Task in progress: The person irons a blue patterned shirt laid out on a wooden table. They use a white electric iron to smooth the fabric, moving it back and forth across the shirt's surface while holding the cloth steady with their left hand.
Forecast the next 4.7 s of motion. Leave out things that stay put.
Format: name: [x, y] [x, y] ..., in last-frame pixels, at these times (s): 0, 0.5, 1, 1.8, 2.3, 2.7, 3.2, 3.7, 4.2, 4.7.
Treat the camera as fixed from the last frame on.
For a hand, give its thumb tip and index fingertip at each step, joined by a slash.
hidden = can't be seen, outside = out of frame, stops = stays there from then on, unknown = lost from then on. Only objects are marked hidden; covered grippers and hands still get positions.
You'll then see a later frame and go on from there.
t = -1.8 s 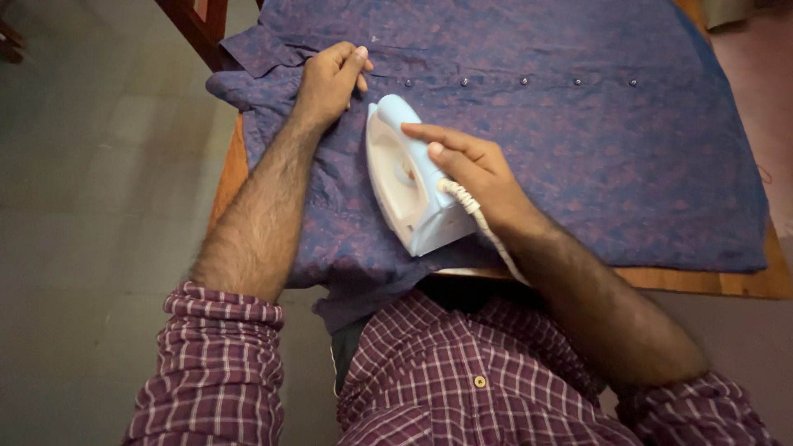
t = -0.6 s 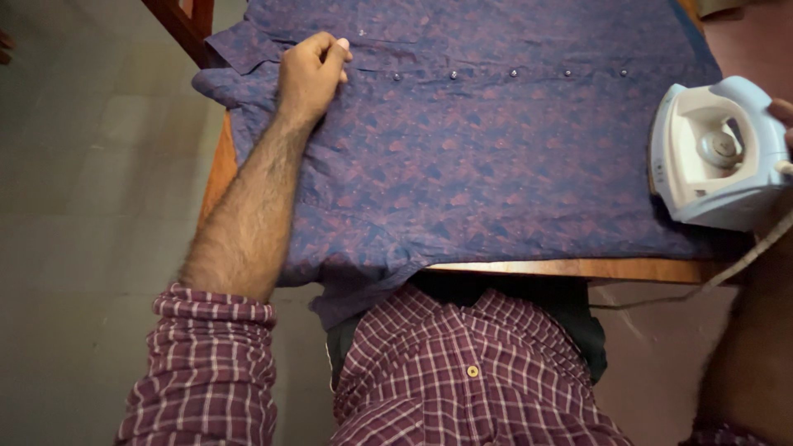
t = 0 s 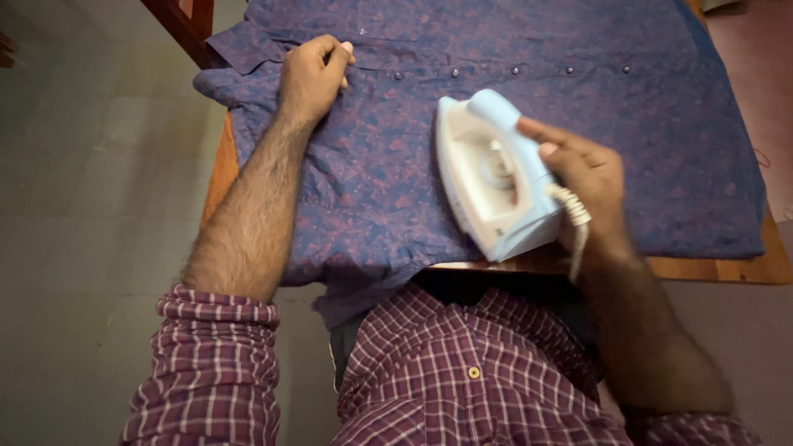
white and light blue electric iron: [498, 176] [594, 183] [708, 183] [511, 125] [378, 162] [384, 131] [389, 128] [388, 145] [400, 170] [436, 187]
left hand: [347, 44]/[347, 60] [348, 47]/[347, 62] [333, 42]/[337, 57] [270, 25]/[277, 56] [271, 27]/[276, 54] [293, 35]/[293, 58] [309, 84]/[308, 68] [312, 105]/[322, 91] [312, 125]/[316, 97] [329, 178]/[317, 112]
right hand: [548, 153]/[527, 131] [656, 160]/[637, 140] [775, 170]/[755, 151] [567, 130]/[549, 60] [403, 147]/[364, 120] [395, 112]/[371, 73] [399, 109]/[375, 69] [411, 128]/[373, 104] [431, 152]/[380, 130] [471, 172]/[420, 145]

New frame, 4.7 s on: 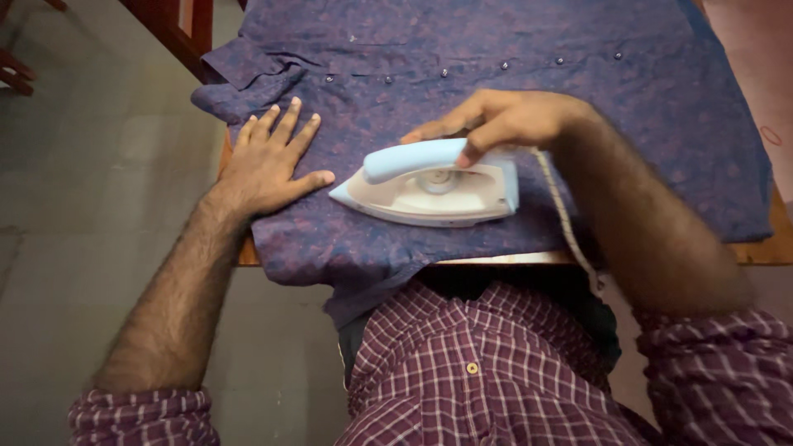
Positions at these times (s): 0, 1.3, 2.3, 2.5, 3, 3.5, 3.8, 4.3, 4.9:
white and light blue electric iron: [434, 183] [701, 129] [432, 149] [507, 138] [677, 126] [726, 123] [679, 131] [458, 171] [572, 159]
left hand: [330, 180]/[314, 116] [312, 149]/[308, 113] [325, 44]/[332, 60] [324, 44]/[331, 60] [330, 51]/[326, 63] [344, 57]/[336, 63] stops
right hand: [467, 167]/[416, 143] [756, 130]/[756, 75] [459, 138]/[434, 97] [548, 123]/[526, 89] [757, 107]/[732, 81] outside/[772, 85] [765, 127]/[737, 93] [477, 198]/[483, 132] [615, 174]/[625, 125]

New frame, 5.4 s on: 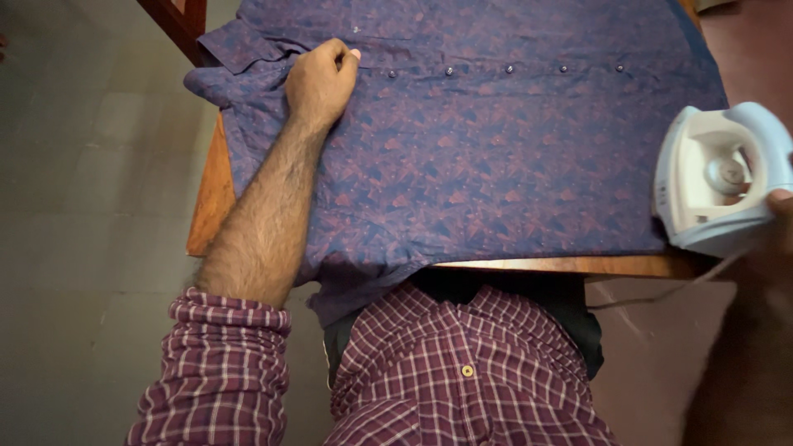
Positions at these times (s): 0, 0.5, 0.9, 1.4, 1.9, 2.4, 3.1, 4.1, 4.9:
white and light blue electric iron: [722, 180] [692, 158] [451, 148] [462, 154] [634, 145] [688, 153] [455, 166] [627, 150] [614, 144]
right hand: [761, 205]/[765, 174] [731, 178]/[752, 142] [492, 168]/[485, 122] [481, 168]/[484, 123] [671, 160]/[681, 120] [724, 166]/[743, 124] [479, 183]/[478, 138] [647, 168]/[672, 122] [639, 167]/[666, 120]

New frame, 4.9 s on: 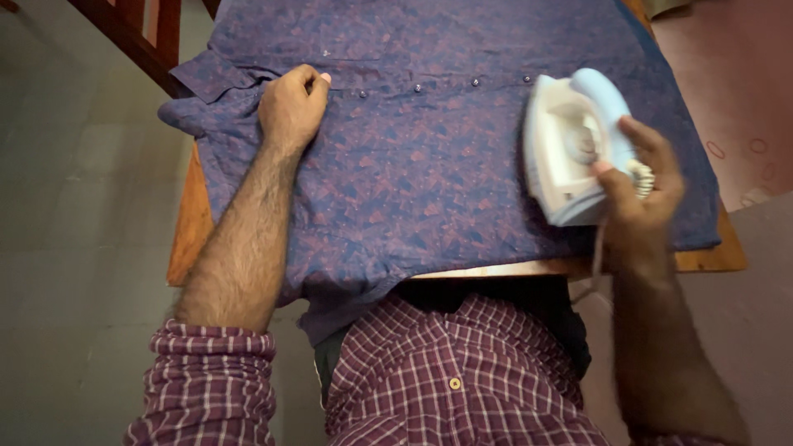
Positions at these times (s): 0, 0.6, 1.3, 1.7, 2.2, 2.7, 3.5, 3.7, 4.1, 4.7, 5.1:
white and light blue electric iron: [576, 147] [433, 177] [585, 151] [648, 158] [545, 148] [402, 182] [549, 155] [579, 153] [622, 149] [450, 171] [422, 185]
right hand: [601, 168]/[621, 122] [450, 196]/[451, 148] [607, 164]/[626, 122] [669, 171]/[693, 132] [569, 172]/[590, 120] [417, 204]/[414, 151] [570, 169]/[585, 126] [603, 167]/[622, 124] [645, 163]/[665, 122] [476, 192]/[480, 143] [440, 204]/[437, 156]

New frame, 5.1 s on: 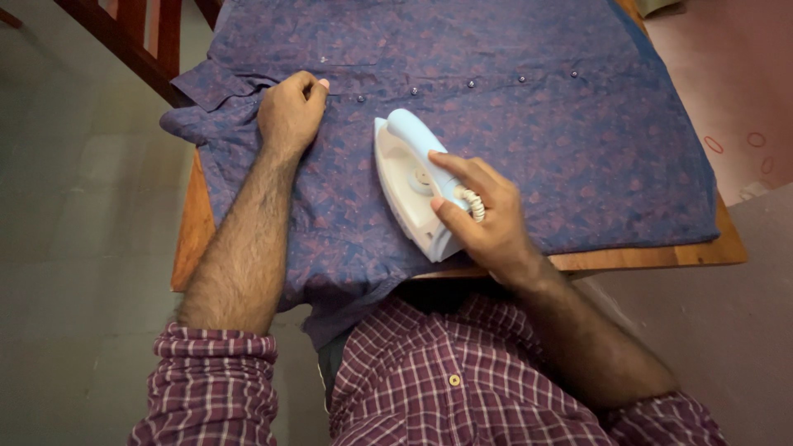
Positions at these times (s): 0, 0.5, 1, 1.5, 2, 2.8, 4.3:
white and light blue electric iron: [420, 185] [497, 163] [551, 154] [487, 161] [415, 181] [550, 157] [528, 154]
right hand: [439, 203]/[435, 156] [514, 177]/[523, 133] [570, 165]/[585, 124] [502, 177]/[510, 132] [433, 200]/[428, 153] [570, 168]/[584, 127] [554, 165]/[562, 124]

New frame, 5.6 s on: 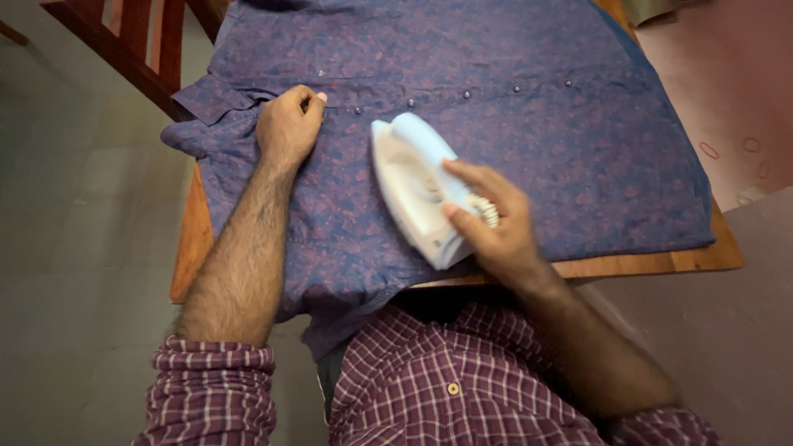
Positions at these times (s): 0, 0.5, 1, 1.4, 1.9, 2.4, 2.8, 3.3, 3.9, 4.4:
white and light blue electric iron: [423, 191] [464, 178] [594, 158] [645, 156] [502, 155] [405, 188] [506, 164] [611, 159] [655, 163] [467, 174]
right hand: [452, 207]/[450, 162] [484, 195]/[486, 150] [618, 166]/[635, 126] [669, 164]/[689, 126] [526, 175]/[538, 128] [414, 207]/[413, 157] [521, 179]/[531, 137] [634, 169]/[655, 130] [679, 172]/[704, 134] [498, 193]/[503, 145]

